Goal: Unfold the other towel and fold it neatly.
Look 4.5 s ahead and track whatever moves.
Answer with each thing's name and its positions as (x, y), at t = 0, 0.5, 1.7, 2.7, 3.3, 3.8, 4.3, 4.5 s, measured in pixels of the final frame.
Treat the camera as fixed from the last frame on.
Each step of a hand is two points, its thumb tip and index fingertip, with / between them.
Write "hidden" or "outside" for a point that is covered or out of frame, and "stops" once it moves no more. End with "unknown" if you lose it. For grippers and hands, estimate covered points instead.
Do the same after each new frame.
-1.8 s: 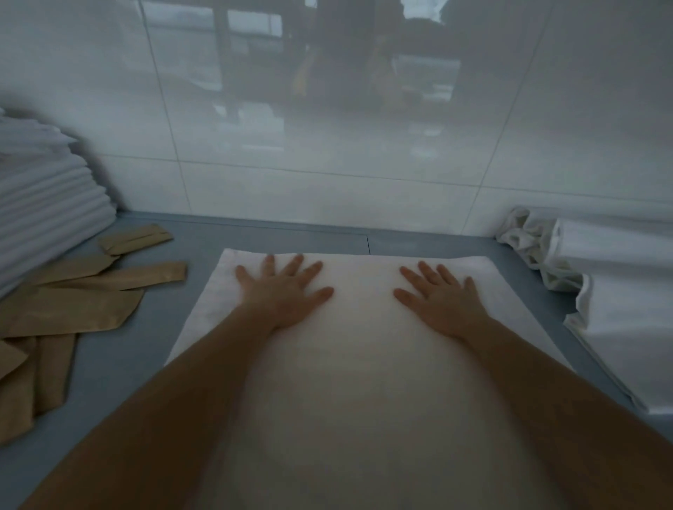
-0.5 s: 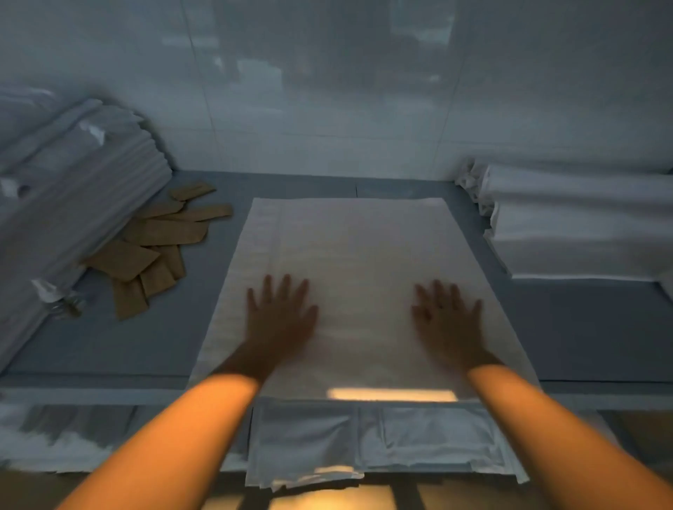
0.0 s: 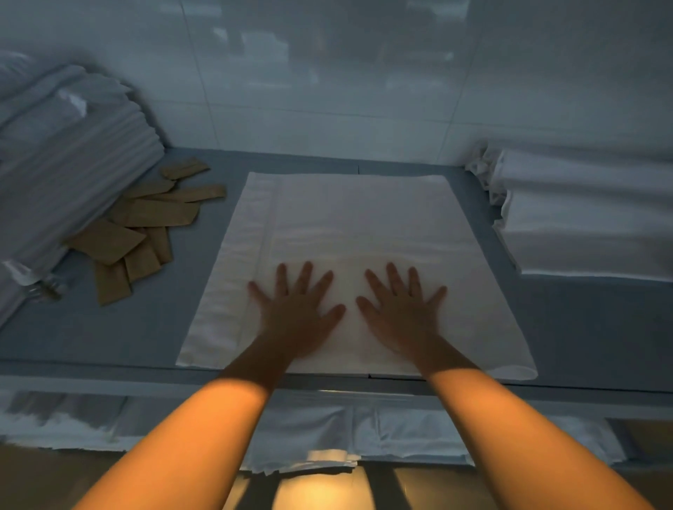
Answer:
white towel: (352, 263) (351, 260) (359, 275) (357, 428) (358, 334) (349, 326) (346, 325) (344, 322)
left hand: (342, 301)/(327, 266) (271, 321)/(260, 284) (248, 389)/(269, 350) (102, 462)/(57, 467) (241, 263)/(228, 246) (257, 270)/(242, 265) (247, 260)/(239, 262) (249, 253)/(240, 257)
right hand: (362, 295)/(370, 268) (446, 326)/(457, 296) (527, 433)/(483, 385) outside (481, 259)/(493, 257) (431, 263)/(444, 266) (293, 263)/(301, 264) (292, 253)/(303, 255)

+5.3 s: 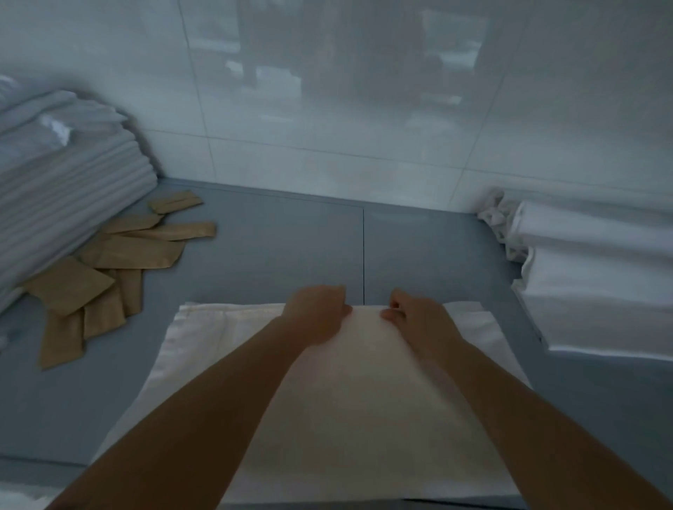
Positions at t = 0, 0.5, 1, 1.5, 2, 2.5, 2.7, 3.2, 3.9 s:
white towel: (342, 394) (340, 392) (330, 389) (352, 388) (359, 392) (358, 383) (361, 382) (357, 387) (346, 382)
left hand: (347, 299)/(337, 300) (418, 304)/(405, 304) (448, 347)/(445, 315) (376, 381)/(364, 332) (300, 379)/(289, 327) (283, 340)/(277, 300) (273, 337)/(274, 301) (264, 376)/(264, 338) (279, 403)/(271, 357)
right hand: (382, 310)/(395, 311) (464, 314)/(478, 319) (453, 338)/(449, 315) (433, 340)/(441, 312) (326, 372)/(338, 329) (316, 346)/(325, 315) (287, 344)/(291, 311) (318, 368)/(325, 332) (451, 439)/(470, 391)

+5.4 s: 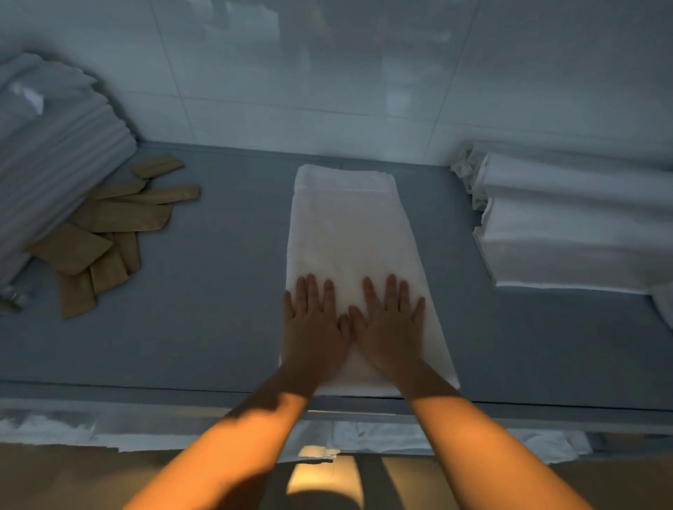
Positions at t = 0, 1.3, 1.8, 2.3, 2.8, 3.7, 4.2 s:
white towel: (355, 268) (357, 278) (357, 275) (358, 279) (353, 338) (356, 494) (341, 366)
left hand: (341, 313)/(325, 279) (303, 371)/(303, 365) (326, 339)/(320, 302) (330, 402)/(337, 346) (268, 469)/(295, 450) (209, 411)/(178, 446) (252, 278)/(249, 281)
right hand: (355, 307)/(368, 276) (389, 378)/(380, 331) (363, 348)/(369, 311) (380, 417)/(380, 356) (456, 502)/(439, 495) (526, 442)/(535, 454) (428, 291)/(437, 293)

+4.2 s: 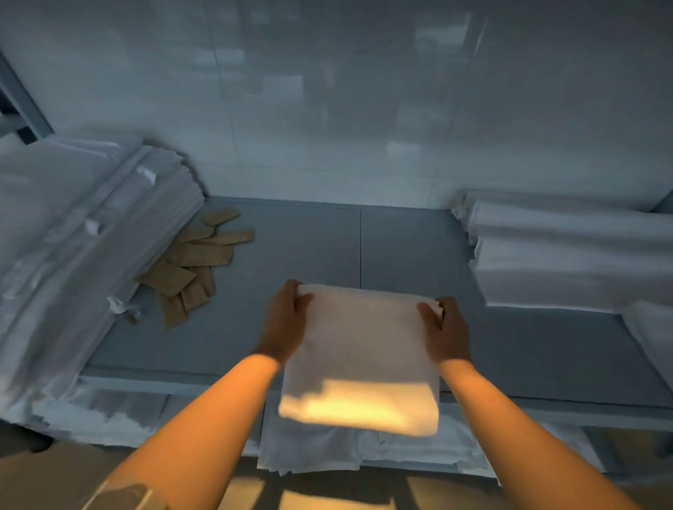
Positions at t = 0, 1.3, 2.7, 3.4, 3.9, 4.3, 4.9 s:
white towel: (364, 355) (357, 349) (350, 323) (351, 337) (367, 354) (408, 356) (513, 359)
left hand: (305, 295)/(303, 297) (345, 322)/(342, 298) (332, 330)/(325, 306) (319, 345)/(318, 326) (337, 358)/(339, 341) (380, 358)/(383, 340) (487, 363)/(483, 345)
right hand: (423, 305)/(431, 307) (358, 320)/(364, 296) (362, 333)/(374, 314) (376, 347)/(390, 323) (396, 368)/(409, 342) (439, 376)/(454, 351) (552, 378)/(560, 353)

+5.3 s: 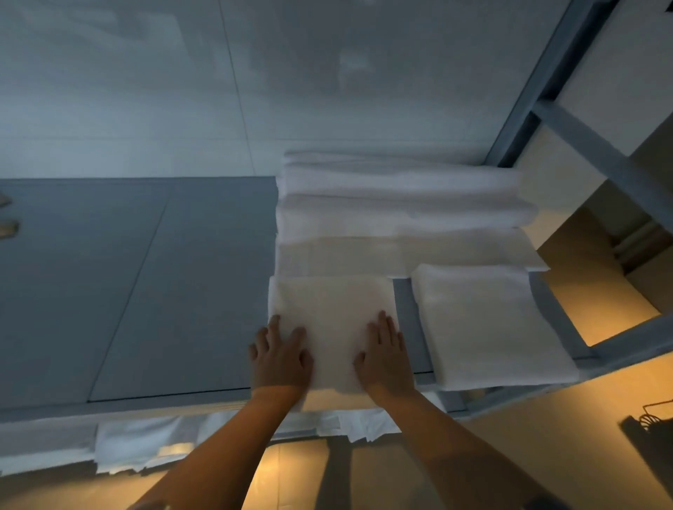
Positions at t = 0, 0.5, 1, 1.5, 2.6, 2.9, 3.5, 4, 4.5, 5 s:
white towel: (334, 339) (338, 334) (337, 334) (337, 334) (337, 334) (337, 334) (337, 334) (337, 334) (337, 334) (348, 370)
white towel: (490, 324) (490, 324) (490, 324) (477, 323) (502, 356) (490, 319) (358, 316) (345, 327) stops
left hand: (304, 354)/(303, 334) (321, 338)/(298, 305) (400, 328)/(388, 299) (465, 326)/(446, 304) (486, 359)/(471, 337) (462, 327)/(452, 299) (310, 317)/(307, 292) (296, 334)/(296, 310) (338, 327)/(332, 296) (330, 301)/(320, 271)
right hand: (362, 347)/(367, 315) (345, 338)/(355, 306) (426, 329)/(431, 299) (523, 328)/(526, 303) (557, 356)/(551, 331) (549, 319)/(539, 294) (400, 314)/(395, 290) (385, 329)/(383, 307) (342, 328)/(340, 298) (358, 295)/(361, 267)

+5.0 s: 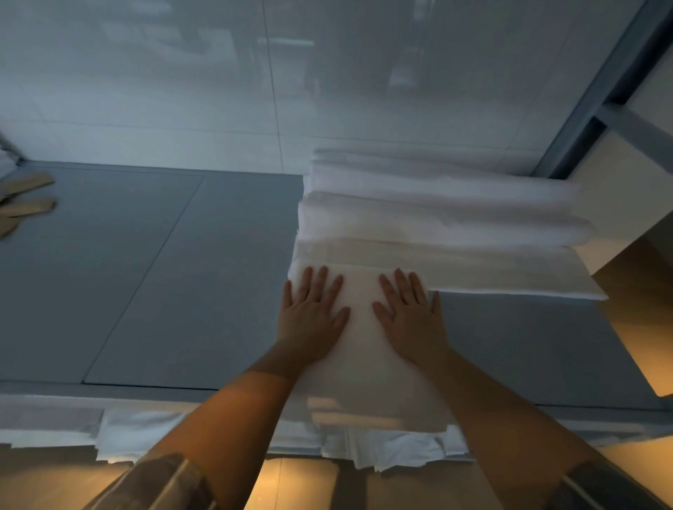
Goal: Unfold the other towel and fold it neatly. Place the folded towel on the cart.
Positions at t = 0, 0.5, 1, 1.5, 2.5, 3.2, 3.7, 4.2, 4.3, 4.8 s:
white towel: (358, 387) (367, 435) (370, 452) (364, 471) outside hidden hidden hidden hidden hidden
white towel: (363, 342) (361, 346) (366, 362) (357, 377) (386, 445) outside outside hidden hidden hidden
left hand: (345, 307)/(338, 273) (326, 331)/(318, 298) (325, 347)/(313, 316) (319, 367)/(307, 329) (331, 419)/(320, 374) (547, 478)/(543, 422) outside unknown
right hand: (377, 303)/(383, 273) (380, 330)/(389, 297) (390, 349)/(423, 320) (400, 363)/(428, 335) (431, 419)/(455, 382) outside unknown

